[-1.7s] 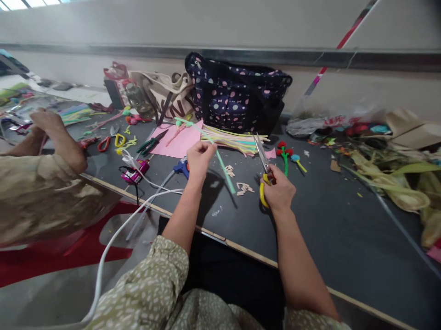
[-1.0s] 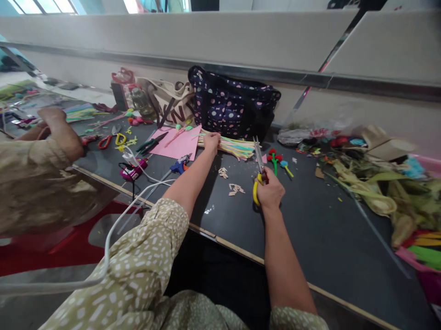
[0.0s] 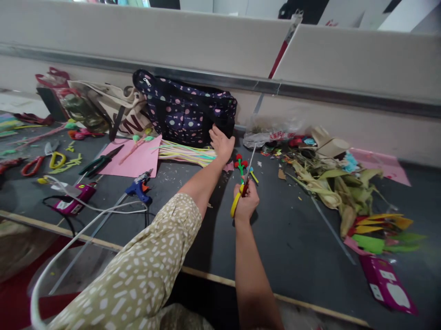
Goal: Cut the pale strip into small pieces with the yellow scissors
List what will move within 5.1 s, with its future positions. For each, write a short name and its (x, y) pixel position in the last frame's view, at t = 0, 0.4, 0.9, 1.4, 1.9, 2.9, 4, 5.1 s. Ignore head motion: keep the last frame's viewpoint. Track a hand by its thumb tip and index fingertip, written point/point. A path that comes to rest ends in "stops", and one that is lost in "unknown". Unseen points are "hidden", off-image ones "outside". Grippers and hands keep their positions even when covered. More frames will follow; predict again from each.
yellow and red handled scissors: (244, 183) (245, 183) (241, 182) (234, 182) (242, 184) (241, 183) (238, 183) (214, 195)
small pale strip piece: hidden hidden hidden hidden hidden hidden (203, 205) (183, 176)
left hand: (233, 136)/(215, 124) (235, 136)/(216, 125) (204, 140)/(192, 129) (181, 173)/(184, 171) (188, 181)/(189, 182) (201, 216)/(199, 209) (205, 208)/(208, 206) (185, 178)/(184, 175)
right hand: (238, 185)/(243, 177) (239, 185)/(244, 176) (235, 186)/(240, 176) (230, 188)/(235, 177) (236, 187)/(242, 177) (235, 187)/(241, 178) (233, 188)/(238, 178) (213, 200)/(212, 188)

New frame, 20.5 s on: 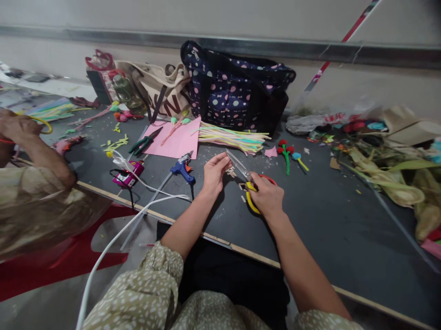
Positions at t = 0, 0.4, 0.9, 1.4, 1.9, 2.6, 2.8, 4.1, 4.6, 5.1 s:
yellow and red handled scissors: (251, 182) (257, 176) (254, 179) (255, 180) (259, 177) (267, 172) (269, 171) (271, 171) (271, 171) (253, 180)
small pale strip piece: (243, 199) (243, 199) (243, 199) (243, 199) (243, 199) (243, 199) (243, 199) (244, 199) (248, 177) (225, 155)
left hand: (231, 158)/(227, 154) (230, 157)/(227, 153) (230, 157)/(227, 152) (230, 157)/(227, 152) (228, 155)/(226, 152) (224, 164)/(224, 156) (230, 169)/(233, 160) (244, 198)/(247, 199) (249, 176)/(247, 177) (228, 155)/(225, 154)
right hand: (252, 183)/(250, 174) (254, 183)/(255, 171) (253, 183)/(253, 172) (255, 183)/(254, 172) (257, 183)/(257, 173) (266, 180)/(267, 171) (267, 180)/(268, 170) (269, 178)/(272, 168) (269, 179)/(271, 168) (251, 185)/(251, 174)

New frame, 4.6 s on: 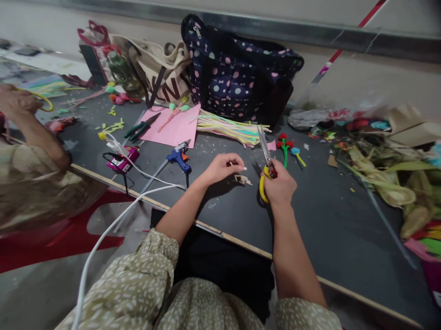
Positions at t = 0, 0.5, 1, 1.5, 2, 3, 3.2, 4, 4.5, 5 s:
yellow and red handled scissors: (268, 165) (249, 172) (247, 174) stops
small pale strip piece: (244, 169) (223, 145) (221, 145) (221, 144) (221, 145) (221, 143) (222, 143) stops
left hand: (245, 168)/(243, 169) (225, 145)/(222, 145) (225, 147)/(223, 146) (225, 146)/(222, 147) (224, 146)/(222, 145) (223, 145)/(221, 142) (224, 144)/(223, 143) (225, 148)/(223, 145) stops
right hand: (264, 172)/(268, 162) (247, 178)/(247, 167) stops

